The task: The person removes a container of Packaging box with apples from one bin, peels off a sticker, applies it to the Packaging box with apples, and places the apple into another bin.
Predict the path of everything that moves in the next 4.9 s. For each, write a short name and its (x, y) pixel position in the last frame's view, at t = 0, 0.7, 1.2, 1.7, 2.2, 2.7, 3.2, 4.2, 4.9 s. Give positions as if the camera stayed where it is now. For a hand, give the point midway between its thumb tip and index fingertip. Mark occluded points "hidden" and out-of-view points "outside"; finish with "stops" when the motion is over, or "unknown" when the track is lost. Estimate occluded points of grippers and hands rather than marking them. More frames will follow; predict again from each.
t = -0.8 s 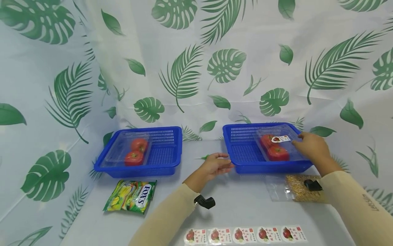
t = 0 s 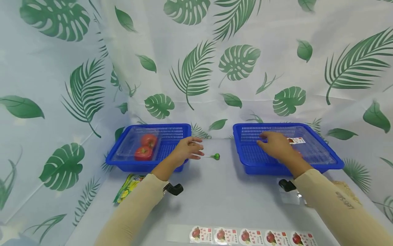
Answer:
clear box of two apples: (139, 146) (139, 146) (139, 146) (140, 145) (140, 144) (141, 144) (143, 143) (159, 145) (172, 155)
left hand: (208, 144) (165, 140) (144, 136) (140, 132) (140, 132) (142, 133) (141, 132) (142, 129) (151, 145)
right hand: (264, 139) (222, 143) (192, 144) (168, 145) (156, 149) (157, 154) (162, 142) (183, 140) (202, 148)

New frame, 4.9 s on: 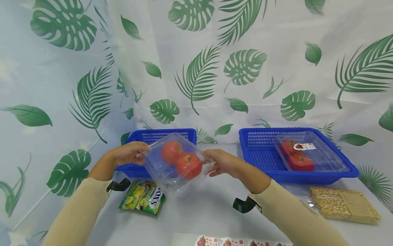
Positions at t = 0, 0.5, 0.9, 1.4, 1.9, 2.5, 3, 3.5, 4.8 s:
clear box of two apples: (176, 163) (195, 172) (208, 171) (220, 176) (226, 184) (226, 194) stops
blue plastic basket: (295, 155) (295, 155) (295, 155) (301, 153) stops
left hand: (155, 151) (169, 164) (183, 168) (194, 176) (201, 190) (202, 199) stops
right hand: (207, 154) (228, 155) (237, 152) (244, 153) (247, 159) (246, 170) (245, 170) (246, 172) (258, 177)

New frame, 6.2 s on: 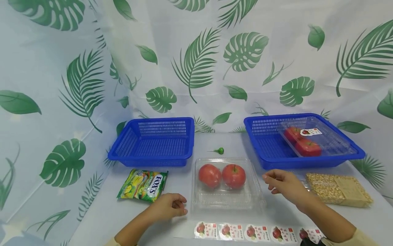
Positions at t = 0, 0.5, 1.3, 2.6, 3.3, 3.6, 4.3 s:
apple sticker: (206, 230) (206, 230) (220, 225) (226, 223) (224, 227) (226, 226) (232, 209)
strip of apple stickers: (246, 232) (246, 231) (248, 232) (233, 229) (239, 235) (245, 233) (246, 231)
left hand: (194, 206) (197, 225) (214, 220) (218, 217) (207, 223) (204, 225) (202, 224)
right hand: (267, 178) (252, 183) (234, 208) (233, 222) (234, 228) (235, 223) (241, 200)

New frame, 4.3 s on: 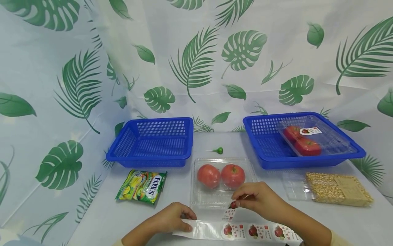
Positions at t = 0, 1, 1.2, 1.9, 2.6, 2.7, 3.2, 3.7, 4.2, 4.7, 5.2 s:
apple sticker: (231, 210) (227, 182) (227, 179) (226, 175) (224, 174) (224, 174) (223, 175) stops
left hand: (201, 225) (200, 199) (200, 192) (204, 186) stops
right hand: (240, 201) (235, 173) (233, 169) (232, 166) (231, 165) (230, 165) (229, 165) (229, 165) (226, 171) (230, 176) (225, 177)

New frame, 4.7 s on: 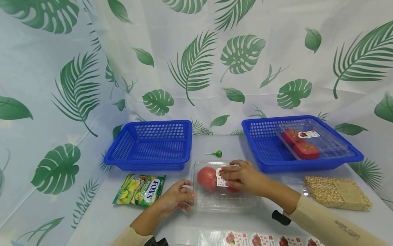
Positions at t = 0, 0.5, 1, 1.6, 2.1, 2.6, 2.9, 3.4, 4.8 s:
apple sticker: (221, 177) (219, 178) (222, 177) (222, 177) (222, 177) (223, 178) (225, 180) (230, 177) hidden
left hand: (201, 189) (201, 189) (201, 189) (201, 191) (201, 194) (202, 197) (199, 190) (201, 172) unknown
right hand: (229, 180) (224, 180) (231, 191) (242, 177) (253, 172) (255, 170) (260, 178) (266, 181) unknown

